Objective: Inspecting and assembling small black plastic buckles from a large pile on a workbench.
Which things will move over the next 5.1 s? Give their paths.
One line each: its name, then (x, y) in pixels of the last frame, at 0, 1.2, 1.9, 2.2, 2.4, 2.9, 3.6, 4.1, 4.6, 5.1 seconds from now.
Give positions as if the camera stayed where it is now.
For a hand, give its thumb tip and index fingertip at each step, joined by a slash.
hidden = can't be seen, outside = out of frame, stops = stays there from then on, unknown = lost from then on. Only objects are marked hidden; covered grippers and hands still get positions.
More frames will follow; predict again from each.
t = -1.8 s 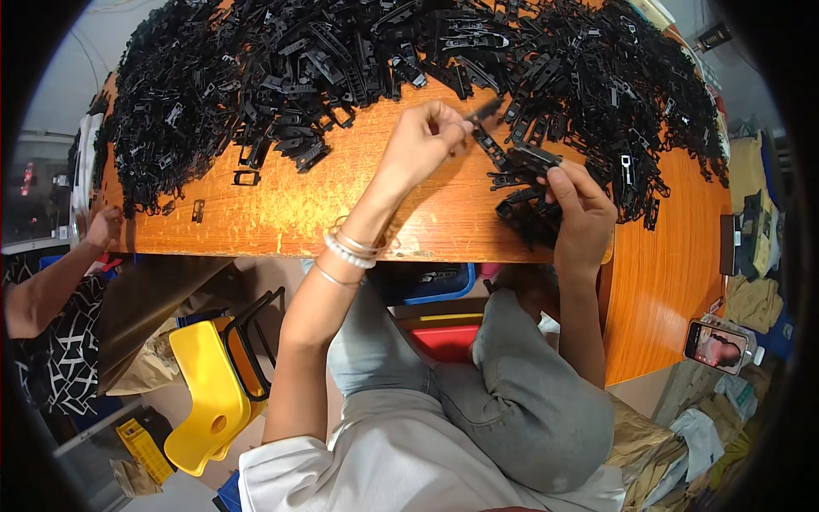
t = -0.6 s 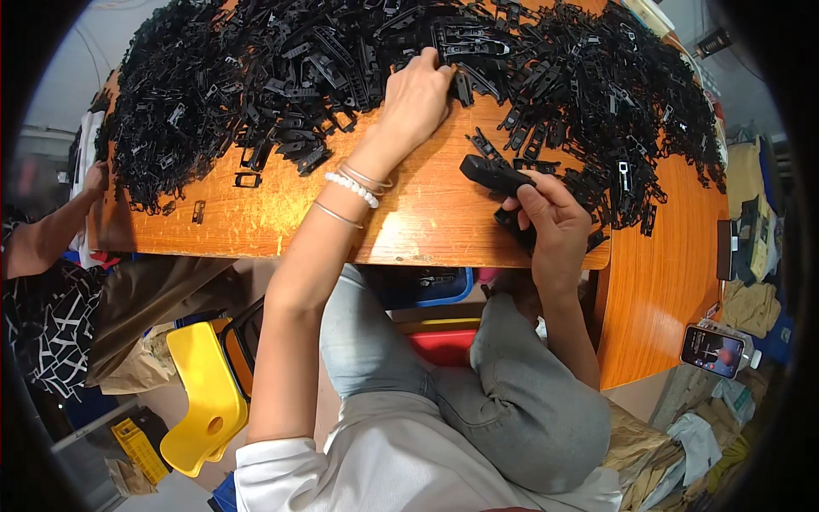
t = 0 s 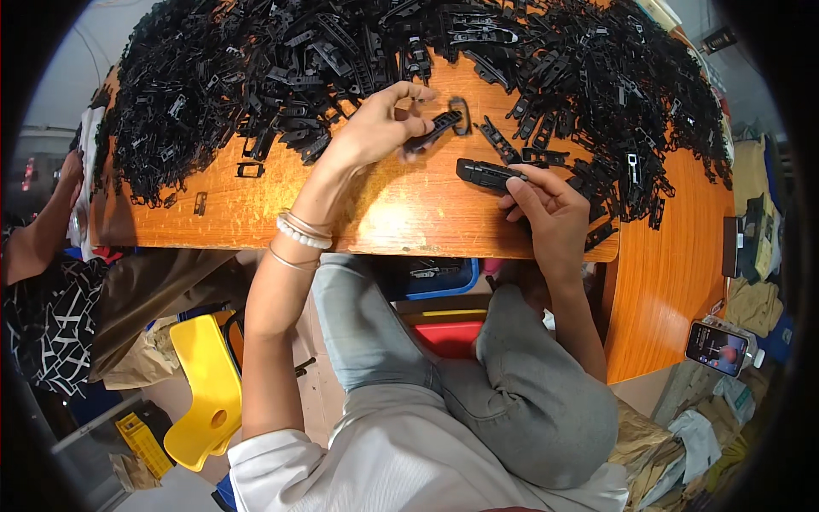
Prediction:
black buckle body: (490, 175) (468, 204) (443, 244) hidden hidden hidden hidden hidden hidden hidden
black buckle cover plate: (433, 129) (459, 181) hidden hidden hidden hidden hidden hidden hidden hidden
black rectangular buckle frame: (459, 115) (459, 115) (459, 115) (459, 115) (465, 115) (455, 112) (462, 177) (465, 198) (571, 155) (535, 164)
long black buckle lever: (499, 141) (499, 141) (499, 141) (499, 141) (499, 141) (499, 141) (499, 141) (499, 141) (508, 150) (506, 160)
small black buckle insert: hidden hidden hidden hidden hidden hidden (551, 152) (508, 172) hidden hidden
left hand: (424, 122)/(433, 109) (465, 224)/(458, 195) (424, 253)/(431, 232) (373, 157)/(371, 150) (460, 130)/(455, 125) (451, 126)/(442, 120) (447, 154)/(467, 162) (448, 175)/(480, 185) (502, 155)/(505, 146) (495, 168)/(506, 159)
right hand: (513, 180)/(509, 165) (498, 205)/(494, 175) (463, 251)/(447, 233) (434, 271)/(426, 258) (464, 240)/(460, 230) (565, 130)/(578, 138) (555, 169)/(555, 167) (506, 191)/(502, 179) (567, 177)/(567, 166) (561, 174)/(552, 167)

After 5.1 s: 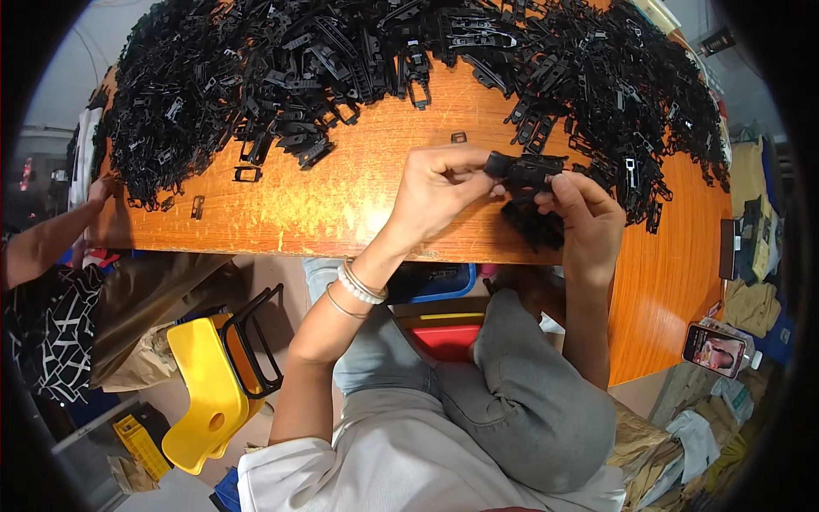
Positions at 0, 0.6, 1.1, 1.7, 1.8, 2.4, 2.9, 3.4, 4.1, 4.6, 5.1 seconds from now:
black rectangular buckle frame: (531, 170) (494, 183) (496, 185) (487, 186) (487, 186) (483, 188) (502, 186) (484, 195) (469, 208) (469, 212) (427, 290)
black buckle cover plate: hidden hidden hidden hidden hidden hidden (468, 115) (488, 172) (467, 187) hidden hidden
left hand: (491, 174)/(502, 165) (508, 196)/(509, 195) (511, 199)/(510, 207) (495, 177)/(506, 198) (489, 171)/(500, 196) (486, 72)/(479, 69) (462, 125)/(465, 105) (470, 211)/(484, 152) (463, 228)/(466, 179) (457, 230)/(464, 191) (414, 211)/(405, 191)
right hand: (557, 179)/(547, 173) (519, 205)/(523, 188) (517, 209)/(510, 174) (509, 208)/(491, 177) (514, 202)/(497, 176) (511, 192)/(495, 193) (532, 191)/(511, 186) (516, 204)/(512, 187) (496, 223)/(498, 171) (496, 226)/(492, 184) (449, 277)/(433, 267)

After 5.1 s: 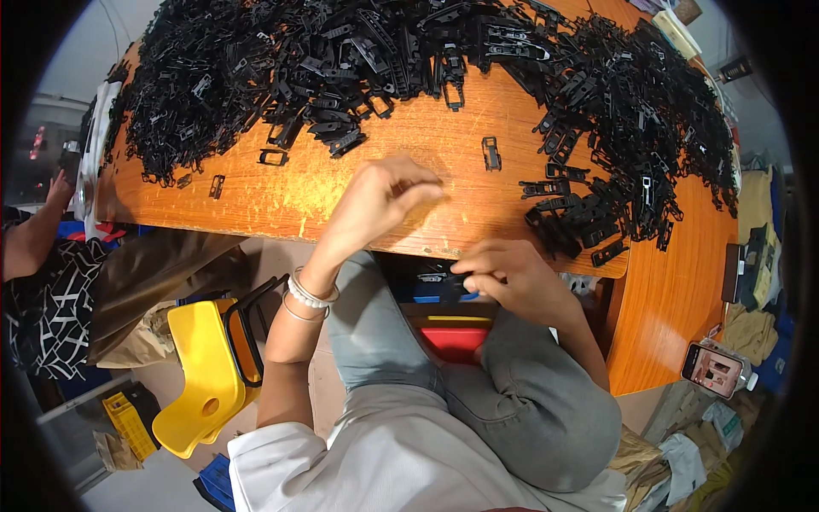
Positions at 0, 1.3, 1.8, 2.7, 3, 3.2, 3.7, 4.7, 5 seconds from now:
black rectangular buckle frame: (491, 152) (468, 204) (477, 206) (611, 169) (573, 179) (539, 190) (531, 190) (523, 188) (530, 189)
long black buckle lever: (545, 188) (545, 188) hidden hidden (513, 165) (512, 181) hidden hidden hidden
left hand: (444, 208)/(434, 188) (467, 224)/(468, 189) (476, 224)/(481, 187) (528, 187)/(523, 182) (507, 186)/(506, 177) (515, 198)/(528, 185) (506, 160)/(514, 201) (475, 63)/(475, 56) (490, 64)/(492, 57)
right hand: (472, 275)/(457, 265) (491, 218)/(485, 212) (497, 218)/(495, 211) (625, 192)/(620, 181) (597, 190)/(581, 187) (569, 193)/(553, 195) (558, 198)/(547, 201) (552, 201)/(541, 190) (557, 204)/(546, 191)

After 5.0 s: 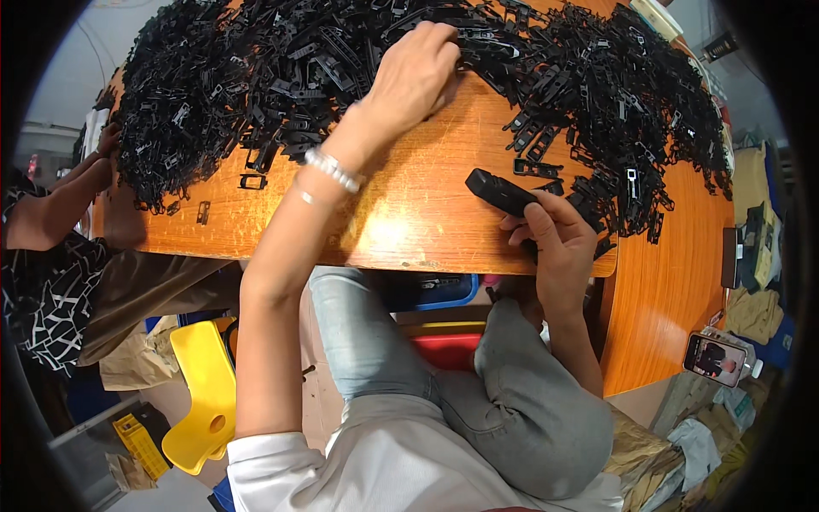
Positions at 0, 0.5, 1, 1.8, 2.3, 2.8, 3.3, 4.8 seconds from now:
black rectangular buckle frame: (502, 193) (490, 210) (469, 225) hidden hidden hidden hidden hidden
black buckle cover plate: hidden (477, 180) (467, 214) hidden hidden hidden hidden hidden
black rectangular buckle frame: (420, 103) (420, 103) (420, 103) (417, 104) (426, 115) (454, 194) (460, 241) (503, 194)
left hand: (453, 68)/(454, 60) (472, 202)/(481, 181) (454, 247)/(469, 205) (422, 131)/(419, 123) (426, 125)/(413, 127) (452, 205)/(470, 177) (452, 234)/(497, 199) (483, 204)/(494, 190)
right hand: (531, 207)/(519, 194) (501, 225)/(507, 201) (499, 236)/(491, 197) (439, 287)/(432, 278) (600, 159)/(600, 156) (530, 197)/(518, 187) (493, 241)/(480, 228) (547, 195)/(530, 196)

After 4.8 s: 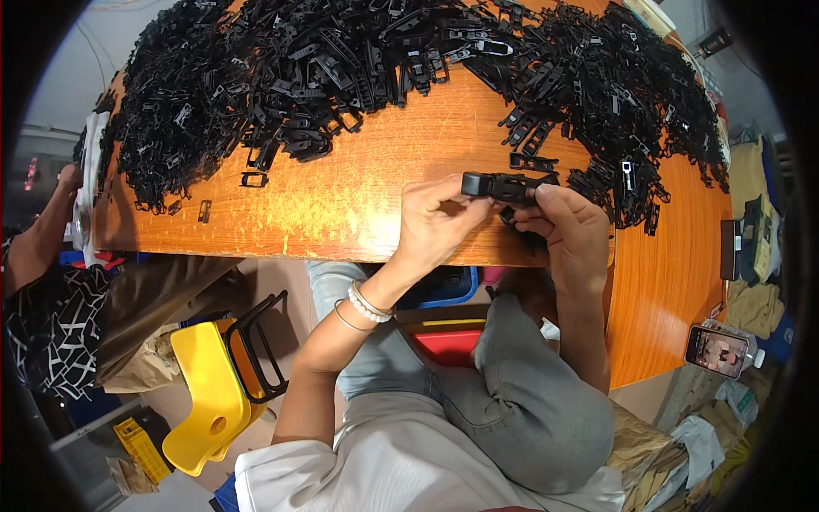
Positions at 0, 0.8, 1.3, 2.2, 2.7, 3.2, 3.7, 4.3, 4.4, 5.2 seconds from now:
black rectangular buckle frame: (502, 187) (485, 191) (486, 189) (463, 208) (460, 212) hidden hidden hidden hidden hidden
black buckle cover plate: hidden hidden hidden (465, 186) (462, 202) hidden hidden hidden hidden hidden
black rectangular buckle frame: hidden hidden hidden hidden hidden hidden (444, 109) (468, 169) (472, 175) (487, 187)
left hand: (483, 198)/(493, 184) (479, 183)/(479, 200) (405, 93)/(397, 92) (460, 227)/(456, 182) (460, 231)/(468, 205) (412, 76)/(417, 64) (443, 123)/(434, 116) (470, 186)/(474, 149) (467, 191)/(473, 156) (468, 200)/(471, 160)
right hand: (544, 188)/(528, 189) (511, 201)/(504, 184) (517, 198)/(506, 185) (501, 209)/(502, 180) (497, 221)/(496, 193) (459, 240)/(451, 232) (570, 107)/(561, 84) (552, 131)/(547, 112) (531, 159)/(520, 148) (482, 210)/(486, 182)

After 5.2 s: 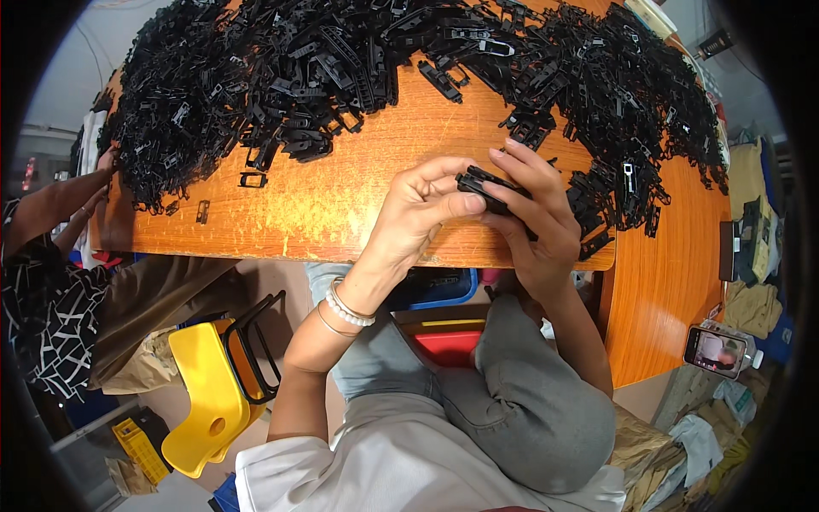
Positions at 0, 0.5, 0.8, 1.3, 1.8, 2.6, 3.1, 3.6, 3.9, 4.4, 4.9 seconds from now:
black rectangular buckle frame: (489, 189) (527, 174) (517, 179) (522, 172) (504, 181) (468, 194) (490, 181) (469, 200) (467, 203) (462, 216) hidden
long black buckle lever: hidden hidden hidden (467, 138) (464, 183) hidden hidden hidden hidden hidden hidden
black buckle cover plate: (440, 81) (440, 81) (440, 81) (440, 81) (440, 81) (440, 81) (446, 94) (489, 176) (470, 185) hidden hidden
left hand: (470, 202)/(474, 162) (450, 78)/(451, 72) (488, 82)/(498, 62) (436, 130)/(449, 119) (445, 176)/(464, 165) (482, 205)/(479, 214) (434, 96)/(436, 81) (467, 161)/(483, 161) (465, 217)/(474, 190) (461, 234)/(471, 215) (438, 84)/(438, 66)
right hand: (484, 212)/(488, 184) (540, 185)/(535, 174) (538, 185)/(531, 178) (543, 174)/(532, 169) (535, 180)/(519, 181) (496, 205)/(493, 188) (518, 190)/(509, 178) (495, 210)/(494, 192) (494, 217)/(498, 193) (493, 219)/(485, 194) (474, 243)/(461, 240)

